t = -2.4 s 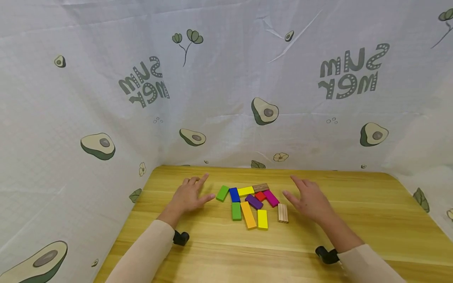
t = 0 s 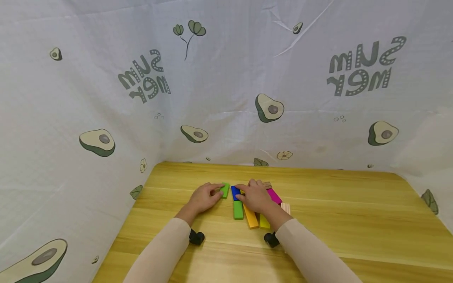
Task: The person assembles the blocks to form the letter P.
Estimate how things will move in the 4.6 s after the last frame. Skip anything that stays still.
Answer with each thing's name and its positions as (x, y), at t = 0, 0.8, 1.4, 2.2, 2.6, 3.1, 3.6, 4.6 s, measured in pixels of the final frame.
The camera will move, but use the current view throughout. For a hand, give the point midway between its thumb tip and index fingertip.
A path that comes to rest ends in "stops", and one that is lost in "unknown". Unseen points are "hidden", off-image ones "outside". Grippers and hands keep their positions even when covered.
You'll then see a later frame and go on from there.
green block: (225, 190) (227, 180) (228, 177) stops
blue block: (236, 193) (236, 193) (234, 194) (228, 191) stops
left hand: (232, 190) (234, 179) (234, 176) (234, 176) (234, 176) (234, 176) (235, 177) (236, 181)
right hand: (244, 193) (244, 193) (242, 193) (238, 190) (237, 189) (236, 189) (246, 192) (258, 216)

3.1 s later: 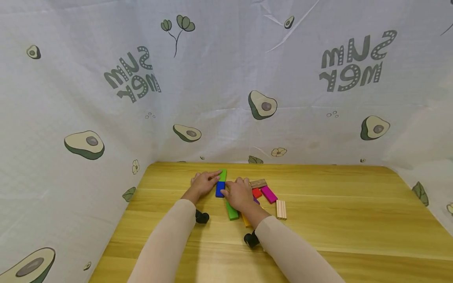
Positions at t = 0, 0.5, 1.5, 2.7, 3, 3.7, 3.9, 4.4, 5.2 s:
long orange block: (246, 221) (246, 221) (245, 212) (236, 214) (217, 223) (219, 207) stops
right hand: (231, 188) (241, 190) (253, 215) (244, 218) (227, 224) (226, 212) stops

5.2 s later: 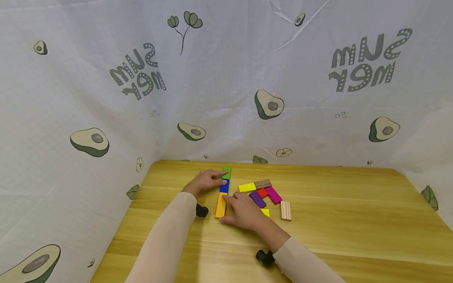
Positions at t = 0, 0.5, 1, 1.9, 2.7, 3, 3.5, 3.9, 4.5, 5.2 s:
green block: (239, 209) (239, 209) (245, 207) (245, 208) (244, 211) (243, 217) (227, 226) (220, 228) (218, 224) (219, 224)
right hand: (229, 210) (243, 208) (252, 209) (252, 210) (252, 214) (252, 219) (235, 230) (228, 232) (226, 226) (227, 225)

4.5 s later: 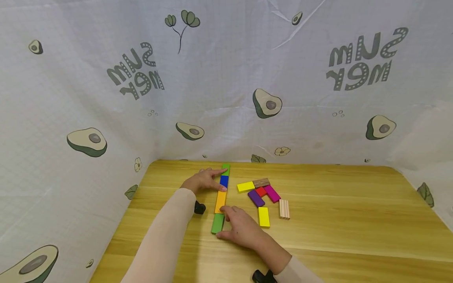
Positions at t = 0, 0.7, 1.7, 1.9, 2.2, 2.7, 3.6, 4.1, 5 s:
yellow block: (264, 217) (264, 217) (264, 215) (264, 217) (263, 220) (262, 221) (221, 236) (214, 247) (214, 245)
right hand: (225, 225) (226, 224) (268, 218) (271, 220) (272, 223) (271, 226) (230, 242) (221, 254) (222, 236)

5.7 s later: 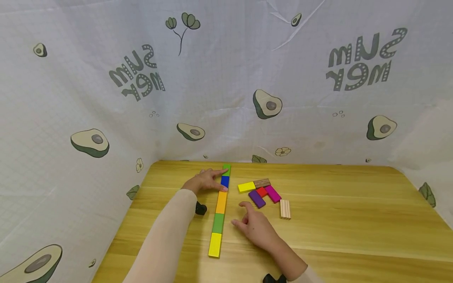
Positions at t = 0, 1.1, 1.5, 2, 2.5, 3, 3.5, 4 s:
purple block: (257, 200) (257, 199) (253, 195) (249, 189) (247, 182) (241, 172) (239, 167) (239, 163)
right hand: (243, 215) (268, 207) (267, 201) (263, 192) (260, 183) (255, 172) (253, 168) (253, 164)

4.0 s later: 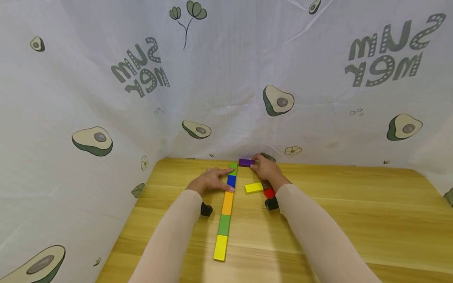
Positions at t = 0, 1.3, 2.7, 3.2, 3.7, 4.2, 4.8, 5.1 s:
yellow block: (254, 188) (254, 188) (254, 188) (254, 188) (254, 184) (261, 172) (262, 166) (261, 165)
red block: (269, 193) (269, 193) (269, 193) (274, 203) stops
magenta block: (283, 197) (283, 197) (283, 197) (287, 206) (287, 205) (287, 205) (285, 202) (284, 199)
right hand: (261, 163) (259, 169) (261, 178) (267, 192) (268, 186) (274, 173) (278, 167) (276, 166)

